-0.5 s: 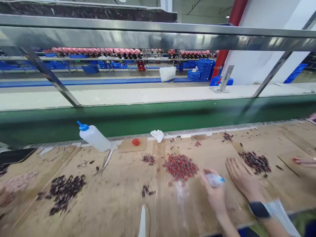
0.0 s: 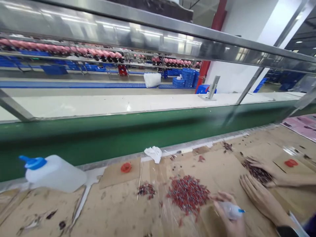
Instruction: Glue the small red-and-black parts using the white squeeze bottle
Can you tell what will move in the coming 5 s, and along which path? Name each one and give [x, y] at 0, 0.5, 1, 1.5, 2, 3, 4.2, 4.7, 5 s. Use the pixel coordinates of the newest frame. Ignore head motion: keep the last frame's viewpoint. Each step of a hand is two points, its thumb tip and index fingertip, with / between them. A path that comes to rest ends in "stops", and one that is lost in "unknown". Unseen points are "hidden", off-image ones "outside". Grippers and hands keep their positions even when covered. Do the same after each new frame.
small white squeeze bottle with blue tip: [230, 210] outside outside [229, 226] [210, 234] [201, 235] [201, 236] [216, 214] [217, 218]
right hand: [213, 199]/[215, 194] outside outside [230, 222]/[223, 219] [207, 230]/outside [194, 233]/outside [196, 232]/outside [212, 221]/[221, 211] [221, 236]/[234, 230]

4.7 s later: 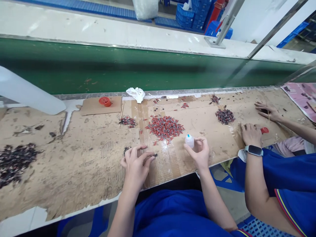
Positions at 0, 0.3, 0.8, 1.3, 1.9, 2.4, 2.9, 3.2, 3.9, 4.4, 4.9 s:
small white squeeze bottle with blue tip: [190, 141] [189, 143] [189, 143] [189, 143] [189, 143] [189, 143] [189, 143] [189, 145] [177, 149] stops
small black plastic part: [156, 155] [153, 153] [151, 155] [156, 154] [159, 157] [183, 157] [208, 128] stops
small red-and-black part: hidden hidden hidden [159, 152] [162, 157] [187, 158] hidden hidden hidden hidden hidden
small black plastic part: hidden hidden hidden hidden hidden hidden hidden [143, 153] [159, 155] stops
left hand: [151, 155]/[152, 156] [150, 155]/[151, 154] [148, 158]/[150, 156] [154, 158]/[156, 155] [160, 161]/[160, 158] [182, 167]/[176, 152] [133, 152]/[128, 154] [141, 154]/[142, 154] [156, 157]/[155, 153] [156, 157]/[155, 155] [156, 157]/[155, 156]
right hand: [184, 145]/[194, 140] [188, 151]/[198, 147] [172, 144]/[166, 144] [161, 155]/[156, 154] [162, 159]/[160, 156] [193, 161]/[188, 157] [182, 145]/[188, 134] [182, 149]/[181, 139] [176, 147]/[176, 150] stops

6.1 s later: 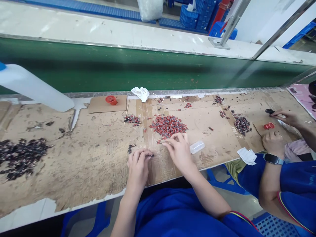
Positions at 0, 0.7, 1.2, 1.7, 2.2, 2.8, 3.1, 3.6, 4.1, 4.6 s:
small white squeeze bottle with blue tip: [197, 147] [197, 147] [197, 147] [197, 147] [197, 147] [197, 147] [197, 147] [203, 151] [183, 147] [176, 149]
small black plastic part: [151, 155] [153, 152] [156, 155] [160, 156] [164, 157] [189, 144] [218, 126] stops
small red-and-black part: [160, 142] [155, 151] [158, 154] [161, 155] [165, 156] [192, 144] hidden hidden hidden hidden
small black plastic part: hidden hidden hidden hidden hidden hidden hidden hidden [152, 153] [158, 153]
left hand: [148, 155]/[152, 155] [151, 155]/[153, 152] [155, 157]/[157, 154] [159, 158]/[161, 155] [165, 159]/[164, 157] [183, 150]/[183, 140] [133, 149]/[142, 144] [156, 149]/[157, 152] [151, 156]/[153, 150] [155, 156]/[156, 149]
right hand: [165, 142]/[164, 142] [156, 150]/[155, 152] [157, 155]/[156, 157] [161, 154]/[158, 156] [166, 155]/[163, 156] [195, 145]/[191, 143] [198, 151]/[197, 139] [201, 154]/[198, 146] [180, 146]/[179, 145] [172, 148]/[172, 150]

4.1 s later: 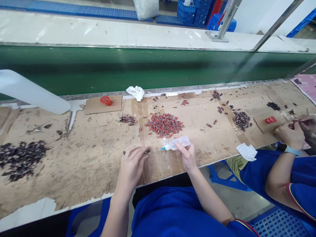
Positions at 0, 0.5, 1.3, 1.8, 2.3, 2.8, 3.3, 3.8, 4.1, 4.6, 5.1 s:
small white squeeze bottle with blue tip: [177, 144] [170, 146] [170, 146] [174, 146] [186, 141] [186, 141] [186, 141] [186, 141] [186, 141] [186, 141] [180, 145]
small black plastic part: [148, 151] [154, 152] [155, 152] [154, 152] [152, 150] [153, 147] [156, 146] [158, 147] [160, 149] [203, 130] [219, 137]
small red-and-black part: hidden hidden hidden hidden hidden [165, 137] [158, 146] [160, 147] [162, 149] [205, 130] hidden
small black plastic part: [124, 153] [124, 153] [124, 153] [124, 153] [124, 153] [124, 153] [124, 153] [124, 153] [124, 153] [129, 154] [134, 156]
left hand: [147, 154]/[149, 148] [151, 154]/[152, 147] [151, 154]/[151, 147] [151, 153]/[152, 148] [149, 153]/[150, 152] [152, 150]/[152, 148] [154, 151]/[155, 147] [157, 151]/[157, 148] [162, 151]/[160, 148] [138, 146]/[142, 137] [129, 158]/[134, 158]
right hand: [175, 143]/[175, 143] [167, 145]/[167, 148] [167, 145]/[167, 148] [171, 145]/[172, 148] [176, 134]/[171, 136] [166, 136]/[164, 138] [159, 146]/[155, 147] [160, 148]/[156, 149] [164, 150]/[160, 150] [205, 130]/[206, 128] [181, 150]/[181, 143]

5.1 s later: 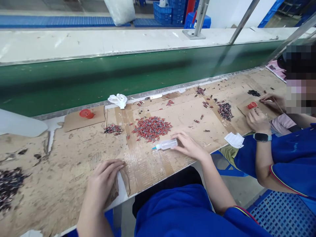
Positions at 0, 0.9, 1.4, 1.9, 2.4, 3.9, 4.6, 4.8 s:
small white squeeze bottle with blue tip: [167, 144] [166, 145] [159, 147] [158, 148] [158, 148] [170, 140] stops
small black plastic part: [124, 164] [144, 155] [144, 156] [143, 156] [143, 156] [127, 153] [140, 157] [143, 158]
small red-and-black part: hidden hidden hidden hidden hidden [130, 149] [143, 155] [145, 157]
left hand: [118, 167]/[124, 166] [141, 156]/[144, 155] [142, 159]/[142, 154] [142, 159]/[142, 156] [141, 159]/[142, 154] [125, 158]/[128, 153] [137, 160]/[141, 157] [139, 162]/[144, 158]
right hand: [171, 149]/[170, 142] [165, 143]/[166, 147] [157, 148]/[158, 149] [156, 148]/[157, 151] [156, 148]/[158, 151] [132, 148]/[130, 150] [143, 155]/[139, 153] [145, 157]/[141, 153]

